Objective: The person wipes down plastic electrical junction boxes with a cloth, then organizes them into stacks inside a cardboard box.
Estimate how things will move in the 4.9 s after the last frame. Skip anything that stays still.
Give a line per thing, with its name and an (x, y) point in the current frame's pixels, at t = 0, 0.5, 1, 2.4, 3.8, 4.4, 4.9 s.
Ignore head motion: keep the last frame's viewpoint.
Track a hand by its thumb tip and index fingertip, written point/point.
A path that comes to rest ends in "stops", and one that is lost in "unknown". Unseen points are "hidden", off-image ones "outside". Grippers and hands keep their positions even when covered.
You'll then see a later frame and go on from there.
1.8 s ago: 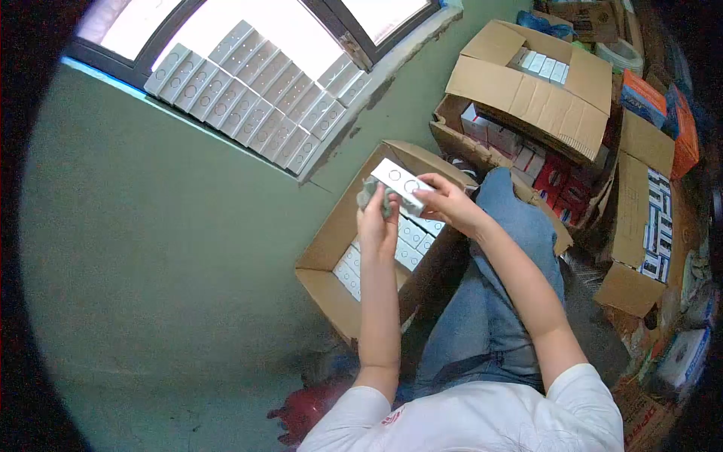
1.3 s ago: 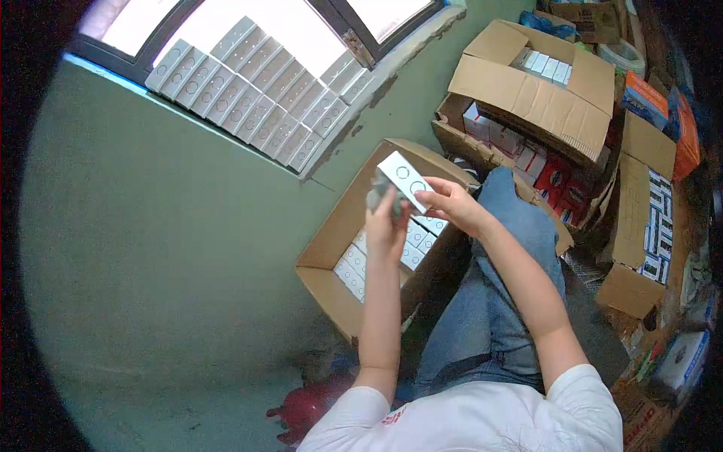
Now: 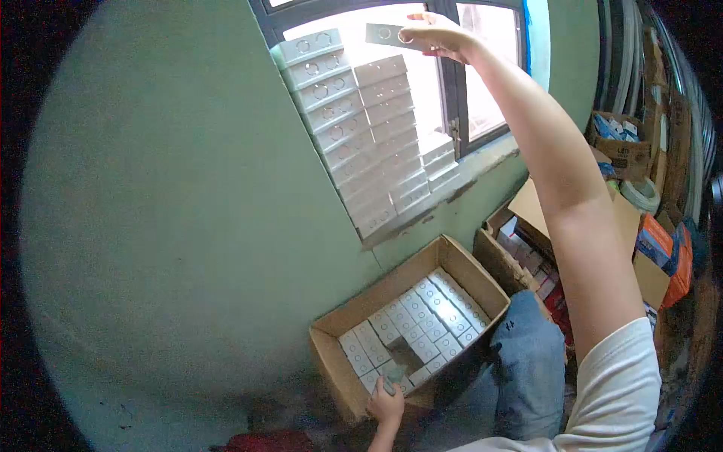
white plastic junction box: (395, 36) (379, 43) (377, 48) hidden (373, 62) stops
grey-green cloth: (391, 376) (393, 376) (392, 374) (365, 373) (527, 217) (558, 232) (548, 235)
white plastic junction box: (419, 376) (419, 376) (419, 376) (428, 371) (534, 214) (552, 223) (561, 230)
left hand: (395, 382)/(379, 375) (395, 381)/(382, 375) (396, 381)/(383, 374) (368, 378)/(357, 377) (526, 231)/(532, 206) (554, 246)/(560, 225) (541, 250)/(550, 222)
right hand: (397, 39)/(403, 23) (395, 37)/(398, 21) (393, 36)/(389, 36) (426, 380)/(432, 371) (555, 219)/(538, 211) (573, 228)/(558, 220) (580, 232)/(566, 225)

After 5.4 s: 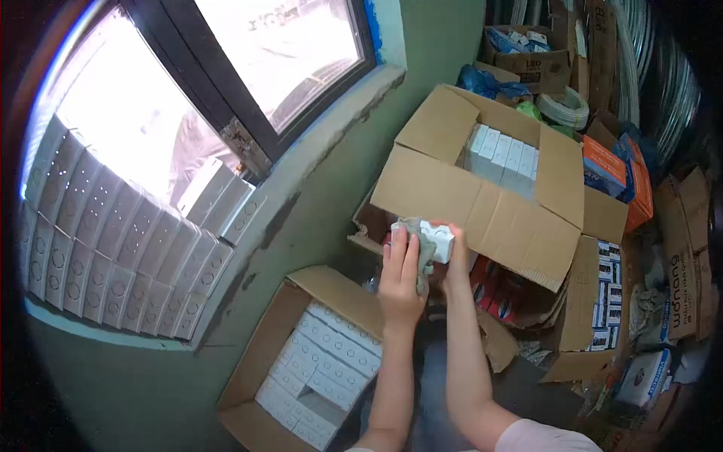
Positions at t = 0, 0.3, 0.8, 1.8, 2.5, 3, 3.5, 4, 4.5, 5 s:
grey-green cloth: (419, 247) (437, 241) (430, 248) (427, 244) (371, 252) (401, 242) (404, 252) (395, 251) (429, 242) (442, 239)
white plastic junction box: (427, 241) (435, 236) (447, 234) (447, 233) (395, 234) (408, 236) (407, 237) (411, 245) (428, 231) (433, 234)
left hand: (416, 273)/(413, 236) (436, 270)/(433, 233) (428, 271)/(431, 234) (428, 267)/(427, 231) (381, 244)/(369, 227) (411, 251)/(402, 228) (410, 254)/(409, 240) (406, 247)/(393, 227) (436, 258)/(432, 232) (449, 258)/(449, 229)
right hand: (452, 224)/(431, 224) (469, 222)/(446, 220) (476, 219)/(448, 217) (478, 222)/(451, 215) (399, 256)/(408, 221) (415, 252)/(419, 233) (406, 251)/(414, 241) (427, 225)/(416, 221) (454, 219)/(433, 217) (456, 220)/(433, 221)

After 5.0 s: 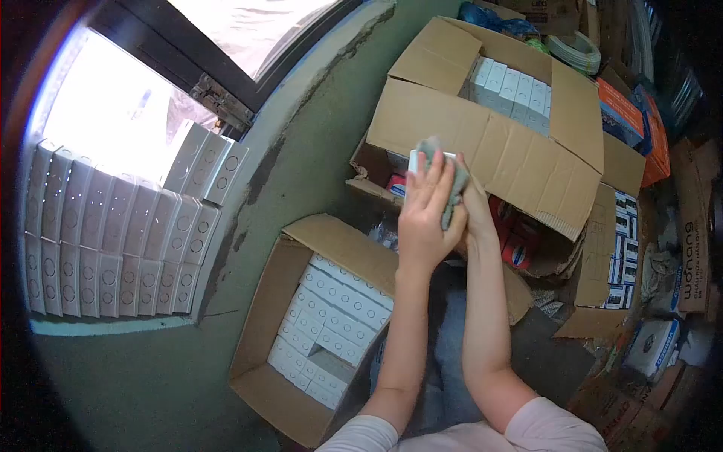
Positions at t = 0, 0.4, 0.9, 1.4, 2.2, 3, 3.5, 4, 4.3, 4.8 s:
grey-green cloth: (445, 176) (448, 174) (465, 189) (480, 193) (462, 190) (453, 187) (455, 189) (427, 185) (445, 179) (446, 175)
white plastic junction box: (436, 172) (453, 179) (477, 172) (476, 171) (463, 181) (459, 164) (457, 164) (438, 188) (457, 158) (462, 162)
left hand: (455, 199)/(453, 164) (457, 197)/(456, 161) (474, 207)/(467, 178) (487, 216)/(488, 191) (477, 204)/(462, 173) (459, 198)/(443, 172) (454, 192)/(439, 169) (434, 185)/(411, 165) (448, 186)/(430, 163) (456, 194)/(443, 171)
right hand: (462, 155)/(435, 157) (482, 161)/(457, 157) (509, 158)/(482, 152) (502, 156)/(476, 157) (510, 160)/(459, 160) (501, 157)/(450, 148) (503, 160)/(455, 149) (451, 190)/(430, 184) (498, 159)/(455, 145) (493, 152)/(469, 143)

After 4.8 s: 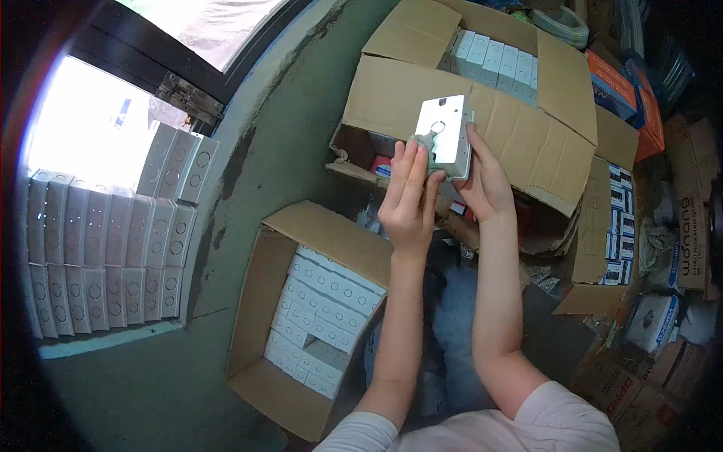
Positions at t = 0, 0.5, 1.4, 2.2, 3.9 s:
grey-green cloth: (426, 151) (456, 153) (455, 156) (436, 162) hidden
white plastic junction box: (444, 137) (433, 142) (460, 137) (454, 164) hidden
left hand: (438, 171)/(422, 146) (469, 183)/(469, 163) (459, 182)/(450, 156) (437, 166)/(426, 143) unknown
right hand: (477, 124)/(451, 116) (467, 138)/(447, 135) (482, 135)/(455, 130) (471, 139)/(446, 135) unknown

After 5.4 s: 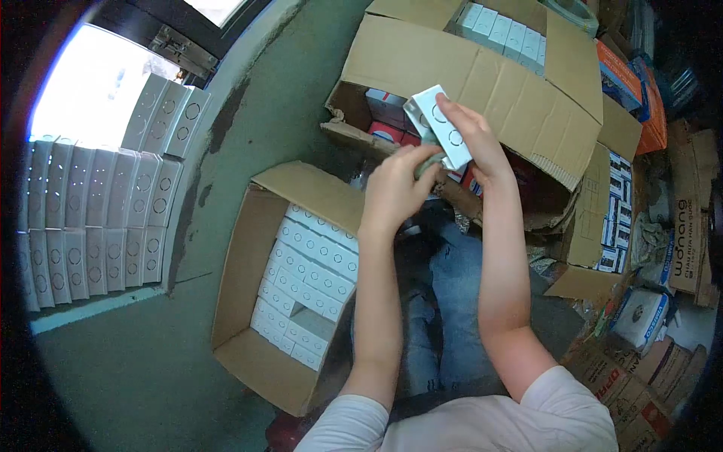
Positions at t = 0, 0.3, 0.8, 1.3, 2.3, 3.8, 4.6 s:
grey-green cloth: (428, 165) (416, 132) (434, 158) (436, 154) (428, 140) (425, 120) (421, 125)
white plastic junction box: (438, 128) (442, 135) (446, 126) (438, 126) (429, 104) (434, 108) (418, 103)
left hand: (434, 162)/(428, 149) (423, 145)/(417, 129) (438, 162)/(435, 150) (446, 159)/(445, 150) (435, 154)/(429, 129) (431, 156)/(433, 126) (428, 132)/(409, 114)
right hand: (439, 100)/(424, 114) (444, 104)/(427, 122) (467, 91)/(440, 92) (457, 91)/(426, 88) (461, 83)/(425, 89) (471, 87)/(445, 89) (459, 87)/(437, 87)

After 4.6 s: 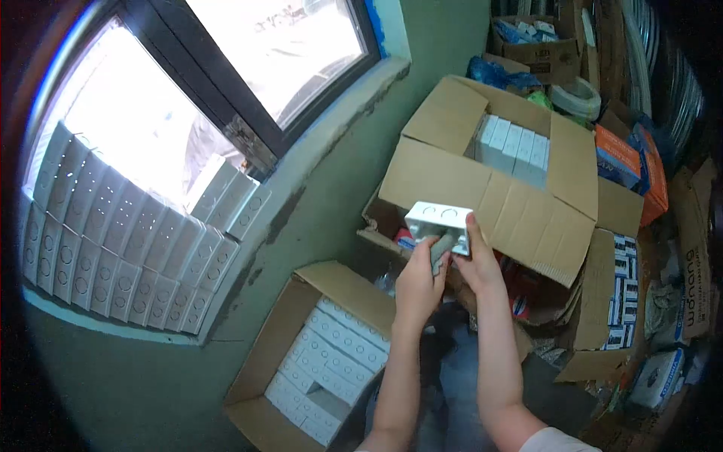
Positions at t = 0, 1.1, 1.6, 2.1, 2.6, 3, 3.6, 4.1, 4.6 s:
grey-green cloth: (441, 247) (431, 248) (424, 244) (442, 246) (410, 265) (416, 264) (416, 243) (432, 238) (447, 245)
white plastic junction box: (439, 227) (425, 221) (434, 219) (428, 212) (417, 234) (416, 232) (420, 227) (428, 233) (438, 232)
left hand: (446, 254)/(432, 237) (441, 252)/(438, 240) (425, 243)/(424, 231) (432, 244)/(436, 236) (404, 244)/(412, 240) (413, 242)/(421, 234) (429, 253)/(424, 237) (441, 264)/(441, 240) (436, 256)/(446, 242)
right hand: (472, 214)/(455, 212) (450, 225)/(444, 223) (468, 220)/(453, 217) (459, 218)/(443, 219) (440, 243)/(429, 224) (439, 243)/(430, 222) (458, 217)/(427, 227) (452, 218)/(441, 221) (471, 212)/(447, 211)

